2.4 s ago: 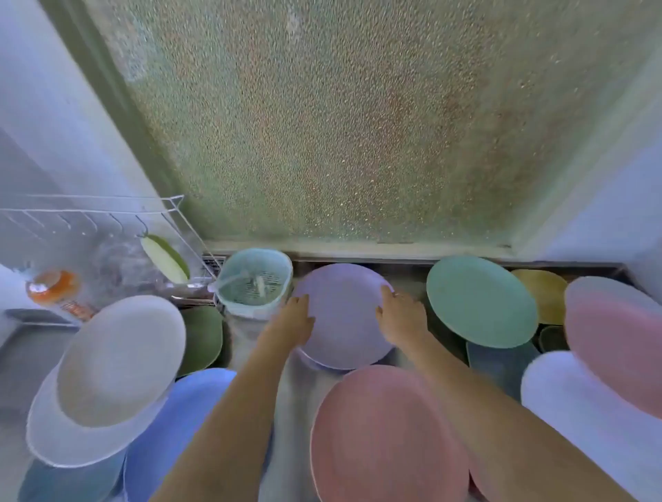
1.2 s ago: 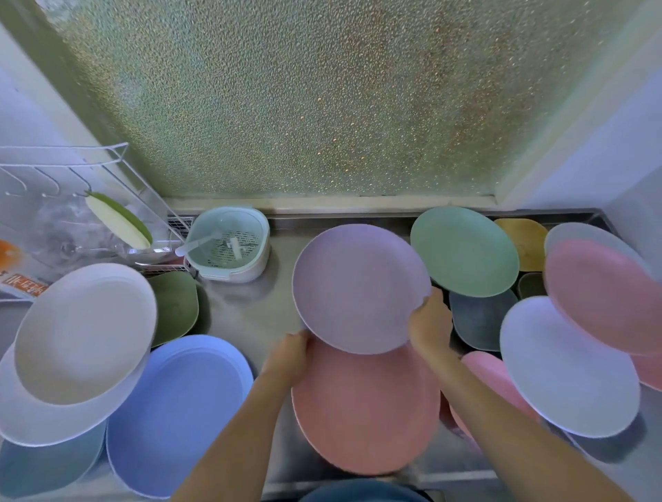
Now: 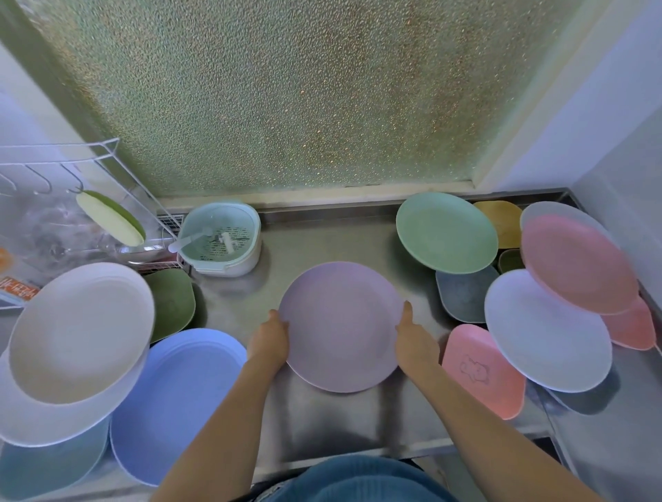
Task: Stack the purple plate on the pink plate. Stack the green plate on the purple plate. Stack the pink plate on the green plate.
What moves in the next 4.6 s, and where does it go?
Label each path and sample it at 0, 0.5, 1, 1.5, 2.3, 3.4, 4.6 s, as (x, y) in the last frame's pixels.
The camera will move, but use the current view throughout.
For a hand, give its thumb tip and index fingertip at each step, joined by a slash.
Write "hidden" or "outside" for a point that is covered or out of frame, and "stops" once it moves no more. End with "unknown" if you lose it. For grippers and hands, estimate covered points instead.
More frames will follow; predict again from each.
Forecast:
purple round plate: (341, 326) (336, 327) (337, 312) stops
green round plate: (447, 232) (447, 232) (449, 233) (428, 229) (341, 311) (370, 316) (370, 316)
pink round plate: (578, 264) (578, 264) (578, 264) (578, 264) (578, 264) (578, 264) (395, 259)
left hand: (283, 323)/(277, 328) (281, 324)/(278, 328) (287, 327)/(286, 329) (288, 325)/(285, 327) (289, 325)/(281, 318) (349, 288)/(347, 262) (348, 272)/(338, 271)
right hand: (399, 332)/(411, 298) (405, 309)/(410, 305) (452, 262)/(433, 277) (451, 277)/(440, 276) (393, 296)/(399, 305) (476, 257)/(475, 272) (451, 276)/(446, 294)

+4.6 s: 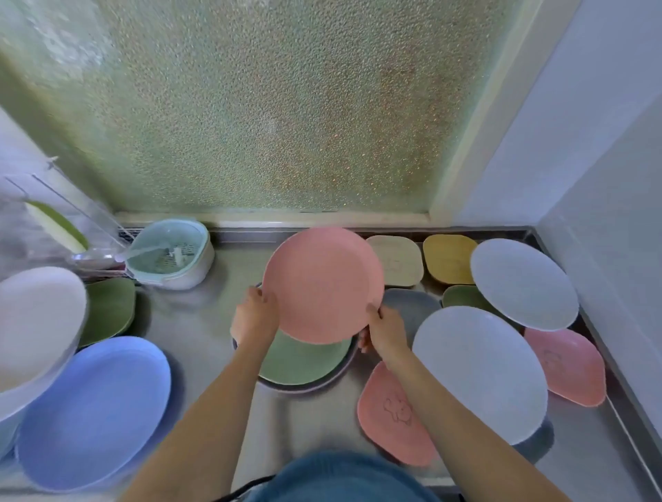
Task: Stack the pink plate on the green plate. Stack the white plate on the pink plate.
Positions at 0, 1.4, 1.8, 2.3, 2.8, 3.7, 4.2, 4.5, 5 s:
pink round plate: (323, 285) (247, 342) (261, 335) (261, 335) (261, 335) hidden hidden hidden hidden
off-white round plate: (29, 329) (29, 329) (29, 329) (20, 330) (123, 332) (242, 343) (248, 341) (258, 338) (258, 338)
left hand: (267, 293)/(263, 293) (165, 357)/(169, 334) (23, 374)/(33, 349) outside/(0, 364) (27, 335)/(31, 360) (161, 353)/(171, 307) (175, 338)/(176, 307) (74, 388)/(74, 378) (20, 459)/(6, 437)
right hand: (371, 305)/(362, 323) (295, 341)/(308, 313) (126, 336)/(134, 314) (74, 325)/(71, 331) (180, 301)/(174, 324) (294, 319)/(294, 303) (295, 318)/(297, 302) (186, 331)/(182, 313) (158, 352)/(140, 336)

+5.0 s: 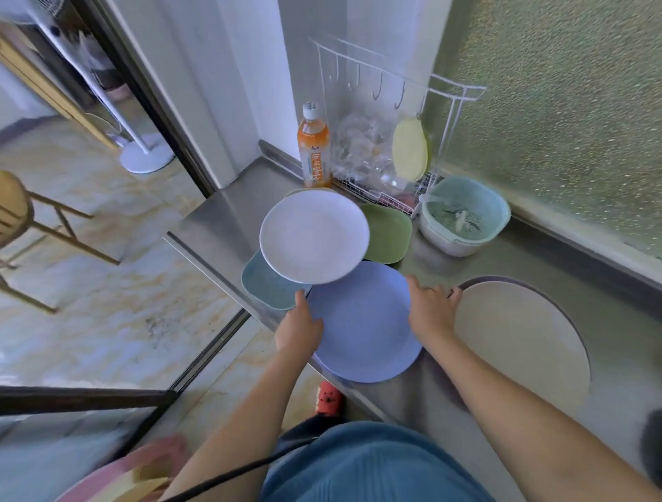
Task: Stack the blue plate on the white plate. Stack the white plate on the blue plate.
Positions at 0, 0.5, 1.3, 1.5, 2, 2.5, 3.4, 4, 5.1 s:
blue round plate: (363, 321) (417, 308) (513, 354) (513, 350) (509, 349) (531, 364) (579, 404) (586, 414) hidden
white round plate: outside outside outside outside outside outside outside outside (588, 412)
left hand: (312, 320)/(304, 295) (351, 299)/(362, 278) (460, 299)/(466, 282) (458, 297)/(468, 278) (461, 298)/(482, 272) (489, 306)/(504, 283) (530, 335)/(549, 318) (533, 348)/(552, 328) (533, 332)/(545, 322)
right hand: (424, 304)/(411, 278) (478, 277)/(456, 266) (591, 362)/(584, 341) (591, 361)/(589, 338) (574, 355)/(582, 331) (608, 380)/(613, 363) outside outside outside

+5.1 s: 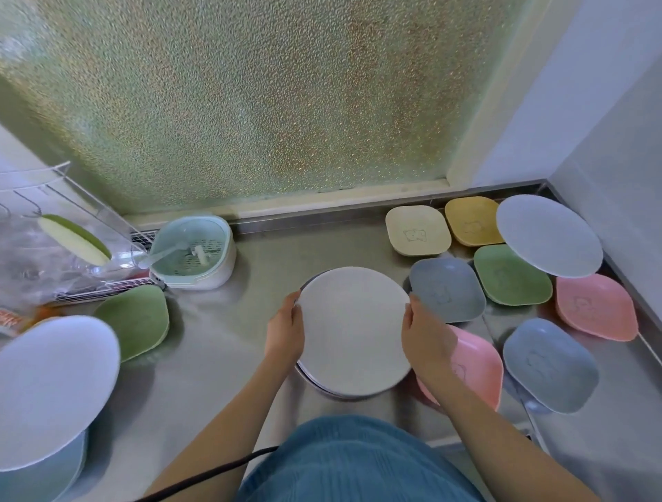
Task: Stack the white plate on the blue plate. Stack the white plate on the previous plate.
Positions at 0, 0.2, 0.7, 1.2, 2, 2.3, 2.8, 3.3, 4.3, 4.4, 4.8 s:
white round plate: (548, 236) (548, 236) (548, 236) (548, 239) (477, 222) (382, 263) (358, 328) (356, 331) (358, 328) (358, 328) (306, 333)
left hand: (292, 306)/(299, 290) (297, 310)/(297, 294) (320, 292)/(315, 274) (356, 265)/(345, 273) (348, 273)/(344, 259) (311, 265)/(323, 278) (306, 317)/(300, 291) (340, 374)/(339, 314) (305, 316)/(292, 287) (303, 316)/(292, 289) (248, 327)/(236, 304)
right hand: (411, 302)/(411, 299) (407, 303)/(409, 295) (443, 291)/(445, 284) (540, 253)/(522, 264) (487, 258)/(474, 263) (428, 285)/(420, 300) (413, 332)/(416, 354) (400, 333)/(419, 326) (406, 317)/(410, 309) (405, 319)/(411, 305) (354, 317)/(356, 303)

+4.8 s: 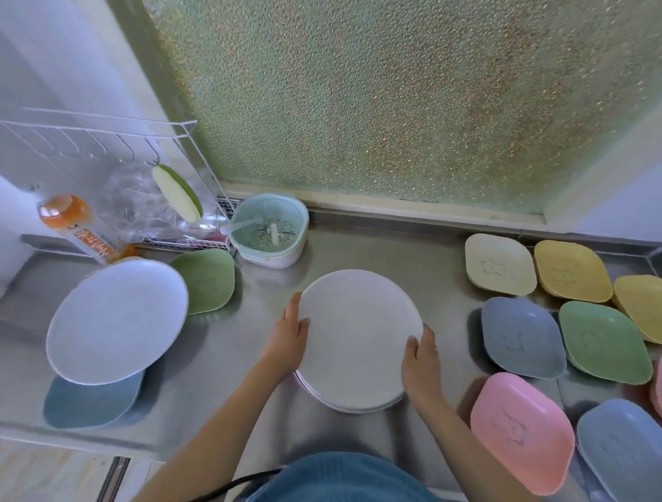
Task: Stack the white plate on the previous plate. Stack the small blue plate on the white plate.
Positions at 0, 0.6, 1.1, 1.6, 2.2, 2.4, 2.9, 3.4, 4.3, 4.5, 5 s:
white round plate: (358, 338) (271, 344) (277, 341) (277, 341) (277, 341) hidden hidden hidden hidden hidden hidden
white round plate: (117, 321) (117, 321) (117, 321) (121, 316) (235, 324) (255, 343) stops
small blue square plate: (92, 398) (92, 398) (92, 398) (92, 398) (92, 398) (92, 398) (92, 398) (92, 398) (117, 333) (194, 310) (265, 338)
left hand: (305, 317)/(297, 291) (211, 329)/(208, 304) (106, 342)/(87, 321) (65, 354)/(26, 342) (164, 309)/(147, 337) (186, 321)/(169, 346) (195, 333)/(185, 359) (92, 361)/(90, 363) (55, 336)/(54, 366) (138, 300)/(121, 332) (215, 326)/(204, 346)
right hand: (415, 337)/(418, 322) (324, 333)/(332, 315) (180, 314)/(175, 285) (171, 297)/(179, 268) (304, 294)/(298, 280) (324, 311)/(321, 300) (326, 322)/(325, 297) (214, 332)/(207, 309) (164, 308)/(168, 277) (244, 293)/(243, 266) (318, 316)/(334, 293)

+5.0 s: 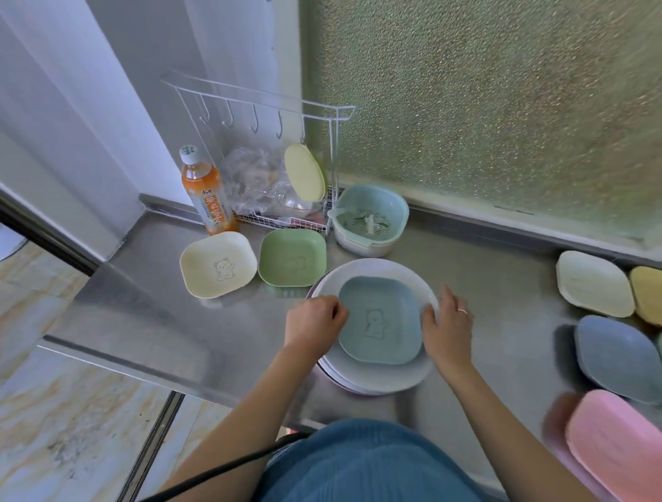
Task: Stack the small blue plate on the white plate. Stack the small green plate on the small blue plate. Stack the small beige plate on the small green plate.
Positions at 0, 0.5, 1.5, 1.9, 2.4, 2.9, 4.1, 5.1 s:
white round plate: (374, 327) (374, 327) (374, 327) (374, 327) (374, 327) (374, 327) (374, 327) (466, 328)
small green square plate: (293, 258) (293, 258) (283, 253) (287, 230) (372, 311) (367, 327) hidden hidden
small beige square plate: (218, 264) (218, 264) (214, 277) (217, 287) (263, 264) (302, 266) (366, 320) (456, 321)
left hand: (337, 301)/(327, 318) (325, 308)/(316, 329) (208, 306)/(208, 311) (195, 318)/(192, 301) (248, 294)/(241, 276) (277, 297)/(278, 274) (327, 304)/(313, 286) (414, 295)/(416, 276)
right hand: (428, 308)/(442, 288) (411, 305)/(425, 290) (288, 281)/(276, 284) (300, 261)/(283, 251) (382, 358)/(363, 348) (364, 307)/(364, 273) (382, 364)/(368, 353) (519, 345)/(530, 327)

